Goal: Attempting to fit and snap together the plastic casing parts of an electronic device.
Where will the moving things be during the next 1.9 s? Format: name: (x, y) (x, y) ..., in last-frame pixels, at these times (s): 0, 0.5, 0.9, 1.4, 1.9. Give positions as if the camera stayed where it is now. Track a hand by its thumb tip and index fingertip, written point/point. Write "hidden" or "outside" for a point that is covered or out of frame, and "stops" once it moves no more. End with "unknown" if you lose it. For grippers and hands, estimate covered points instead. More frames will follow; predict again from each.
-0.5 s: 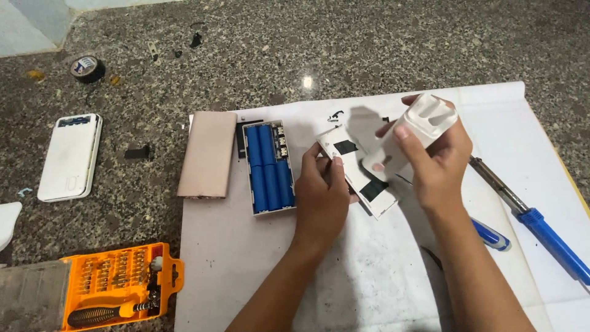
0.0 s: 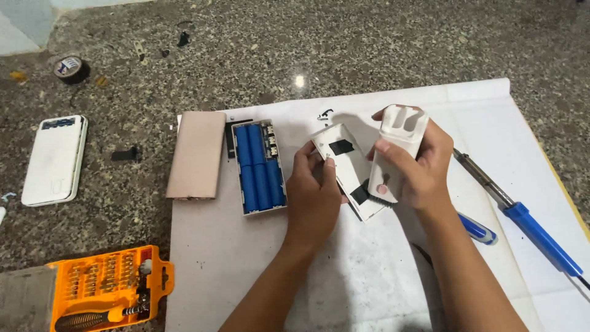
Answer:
white plastic casing cover with black pads: (350, 172) (354, 170) (354, 179) (359, 182) (362, 184)
white cleaning brush with black bristles: (396, 154) (419, 136) (502, 114) (503, 121) (495, 133)
left hand: (335, 159)/(313, 140) (329, 160)/(320, 140) (329, 166)/(315, 135) (336, 169)/(337, 142) (341, 178)/(347, 156)
right hand: (378, 148)/(382, 123) (413, 124)/(416, 119) (493, 112)/(565, 120) (467, 111)/(520, 88) (433, 110)/(447, 93)

